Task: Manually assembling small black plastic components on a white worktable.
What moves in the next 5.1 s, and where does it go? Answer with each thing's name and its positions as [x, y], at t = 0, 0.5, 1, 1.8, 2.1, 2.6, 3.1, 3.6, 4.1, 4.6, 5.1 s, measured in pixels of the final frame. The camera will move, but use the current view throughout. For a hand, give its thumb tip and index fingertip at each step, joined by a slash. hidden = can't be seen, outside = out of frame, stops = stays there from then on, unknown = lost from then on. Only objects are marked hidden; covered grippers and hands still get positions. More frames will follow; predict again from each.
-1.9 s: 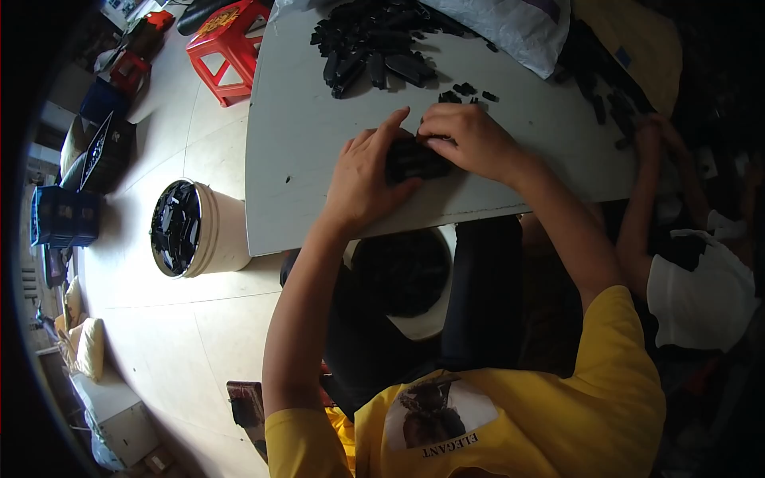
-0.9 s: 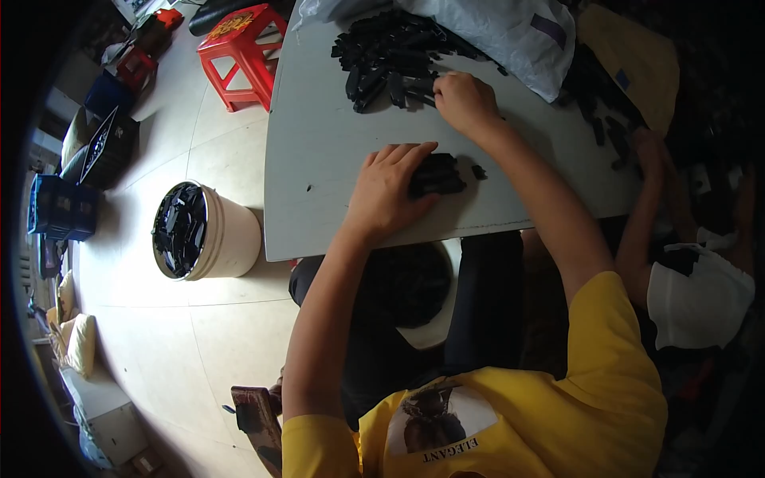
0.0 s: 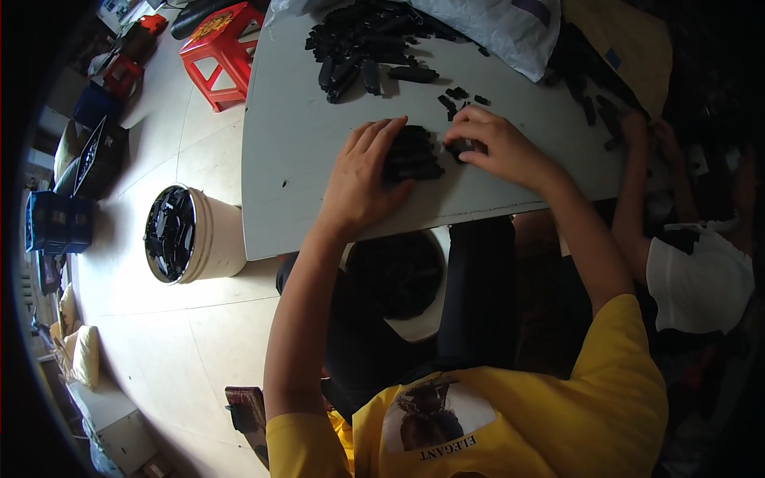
black plastic housing: [412, 74] [412, 74] [412, 74] [412, 74] [412, 74] [407, 85] [409, 95] [412, 107] [415, 122] stops
small black plastic clip: [460, 146] [477, 123] [416, 125] hidden hidden hidden hidden hidden hidden hidden hidden
small black plastic clip: hidden hidden hidden hidden hidden hidden hidden [467, 100] [446, 104] [413, 117] [414, 119]
right hand: [464, 152]/[454, 141] [476, 129]/[467, 119] [421, 132]/[419, 122] [416, 126]/[414, 126] [458, 121]/[458, 114] [425, 83]/[422, 77] [469, 67]/[464, 64] [474, 94]/[465, 90] [451, 106]/[455, 102] [420, 120]/[416, 112] [423, 122]/[417, 114]

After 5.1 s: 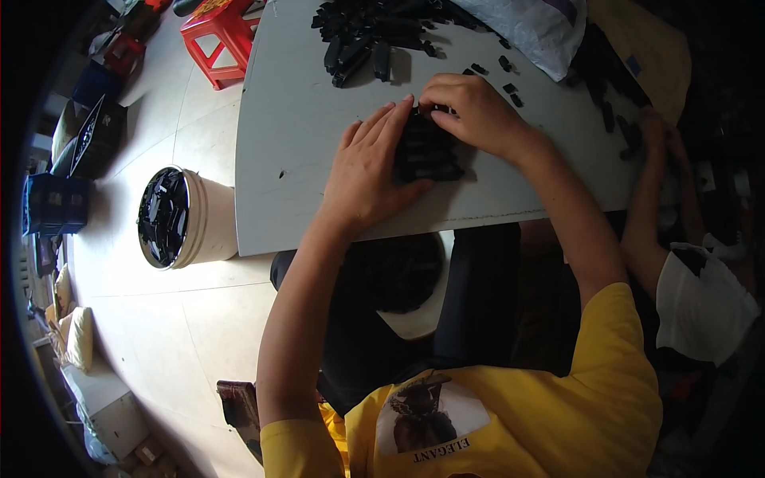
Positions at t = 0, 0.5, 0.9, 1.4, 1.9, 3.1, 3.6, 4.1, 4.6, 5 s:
black plastic housing: [381, 60] [381, 60] [381, 60] [405, 92] [421, 102] hidden [415, 108] [423, 112] [420, 105] [416, 109]
right hand: [434, 113]/[428, 105] [426, 101]/[426, 98] [407, 67]/[415, 67] [421, 84]/[416, 77] [514, 65]/[513, 62] [421, 100]/[423, 93] [414, 98]/[419, 92] [417, 96]/[418, 94] [479, 73]/[478, 68] [432, 49]/[439, 39]

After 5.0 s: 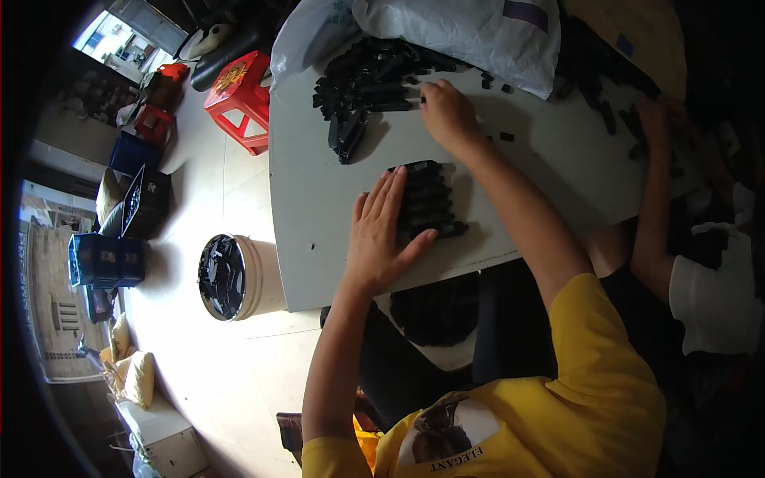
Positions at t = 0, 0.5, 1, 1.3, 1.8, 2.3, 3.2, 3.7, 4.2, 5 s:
black plastic housing: hidden [346, 138] [386, 132] [401, 140] [400, 150] [389, 149] [406, 157] stops
black plastic housing: hidden hidden hidden [347, 131] [347, 131] [347, 131] [392, 125] [400, 131] [409, 144] [403, 143]
small black plastic clip: hidden hidden hidden hidden hidden hidden hidden [439, 113] [431, 121] [422, 136]
left hand: [430, 233]/[400, 168] [338, 174]/[324, 157] [370, 128]/[374, 130] [396, 154]/[391, 140] [407, 162]/[403, 147] [401, 155]/[399, 144] [384, 132]/[383, 121] [391, 132]/[386, 126] [398, 155]/[398, 137] [401, 153]/[400, 136]
right hand: [421, 102]/[425, 90] [443, 109]/[443, 107] [436, 107]/[431, 103] [419, 122]/[416, 121] [420, 143]/[422, 140] [414, 137]/[412, 138] [382, 86]/[388, 79] [441, 108]/[436, 103] [439, 120]/[435, 115] [424, 142]/[419, 133]

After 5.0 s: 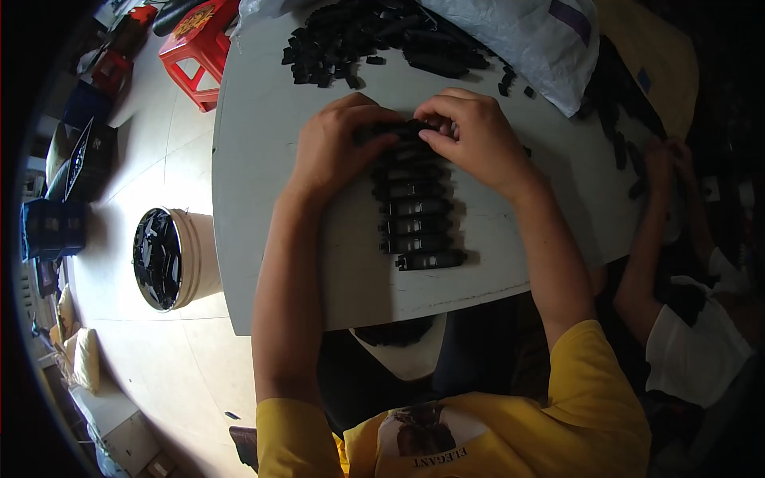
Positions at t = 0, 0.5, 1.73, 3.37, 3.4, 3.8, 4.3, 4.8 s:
black plastic housing: [397, 129] [395, 130] [380, 134] [404, 146] stops
left hand: [390, 139]/[393, 119] [391, 139]/[395, 119] [384, 141]/[389, 120] [385, 121]/[388, 108] [384, 122]/[388, 109] [393, 127]/[393, 114] stops
right hand: [423, 133]/[420, 120] [422, 124]/[421, 115] [408, 116]/[407, 115] [434, 54]/[434, 50] [434, 56]/[436, 52] [457, 61]/[465, 53] [422, 109]/[425, 102] [420, 118]/[425, 110]

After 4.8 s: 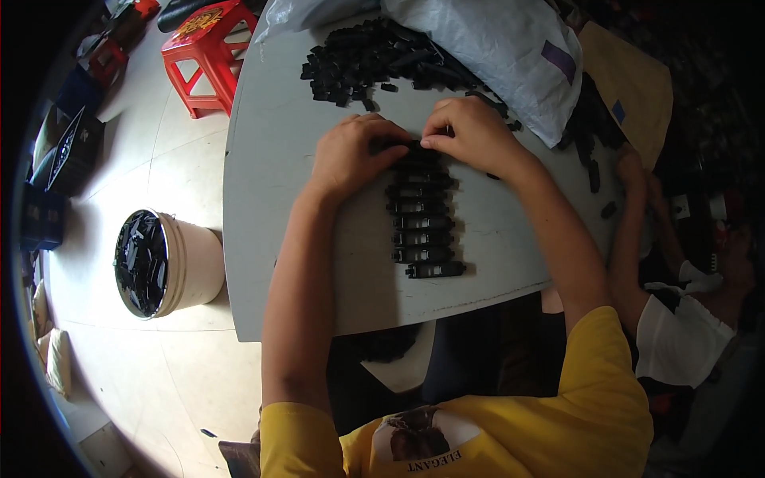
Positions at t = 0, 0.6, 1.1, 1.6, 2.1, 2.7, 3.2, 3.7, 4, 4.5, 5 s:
black plastic housing: hidden hidden hidden [411, 122] [414, 139] [413, 139] [413, 140] [412, 145] stops
black plastic housing: hidden hidden hidden hidden hidden hidden hidden hidden hidden [410, 62] [416, 105]
left hand: [398, 152]/[401, 137] [396, 153]/[398, 141] [396, 149]/[401, 135] [392, 128]/[398, 102] [389, 136]/[398, 128] [391, 136]/[398, 129] [390, 136]/[397, 127] [392, 138]/[398, 132] [388, 138]/[395, 132] [391, 136]/[397, 132] [390, 128]/[390, 93]
right hand: [425, 143]/[430, 136] [415, 140]/[419, 136] [447, 78]/[452, 66] [429, 104]/[427, 109] [444, 86]/[442, 79] [431, 91]/[431, 83] [428, 130]/[429, 123] [421, 136]/[426, 130] [411, 135]/[415, 129] [427, 67]/[419, 61] [435, 117]/[439, 99]

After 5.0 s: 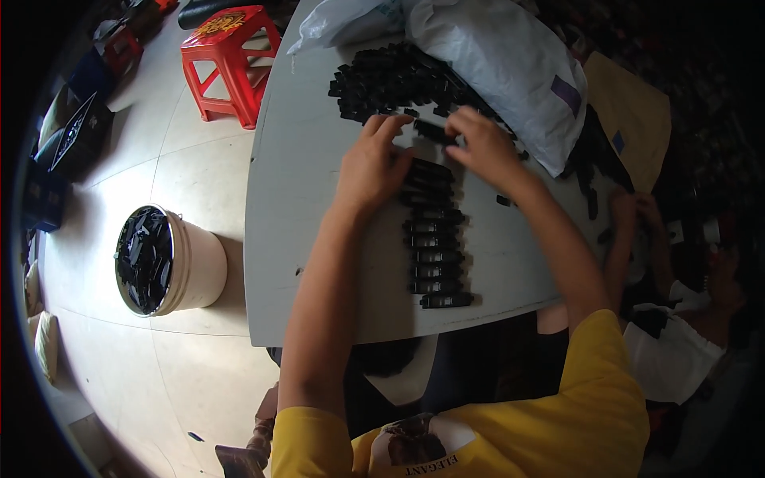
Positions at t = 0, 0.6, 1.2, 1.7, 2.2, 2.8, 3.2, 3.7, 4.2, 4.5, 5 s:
black plastic housing: [434, 131] [418, 120] [420, 142] [429, 157] [431, 161] [426, 161] [427, 161] [427, 167] stops
small black plastic clip: hidden hidden [464, 149] [463, 172] [459, 157] [434, 156] [434, 156] hidden hidden hidden hidden
left hand: [410, 152]/[414, 120] [411, 141]/[409, 114] [407, 152]/[411, 133] [403, 154]/[417, 143] [407, 155]/[422, 147] [408, 157]/[422, 148] [407, 157]/[422, 149] [403, 160]/[419, 152] [405, 160]/[420, 151] [409, 151]/[423, 134] [406, 156]/[419, 142]
right hand: [451, 144]/[456, 128] [425, 141]/[425, 105] [460, 154]/[461, 140] [479, 166]/[459, 155] [458, 170]/[462, 160] [444, 158]/[445, 154] [441, 155]/[444, 152] [425, 154]/[434, 149] [477, 134]/[480, 127] [436, 112]/[438, 115] [443, 134]/[443, 131]

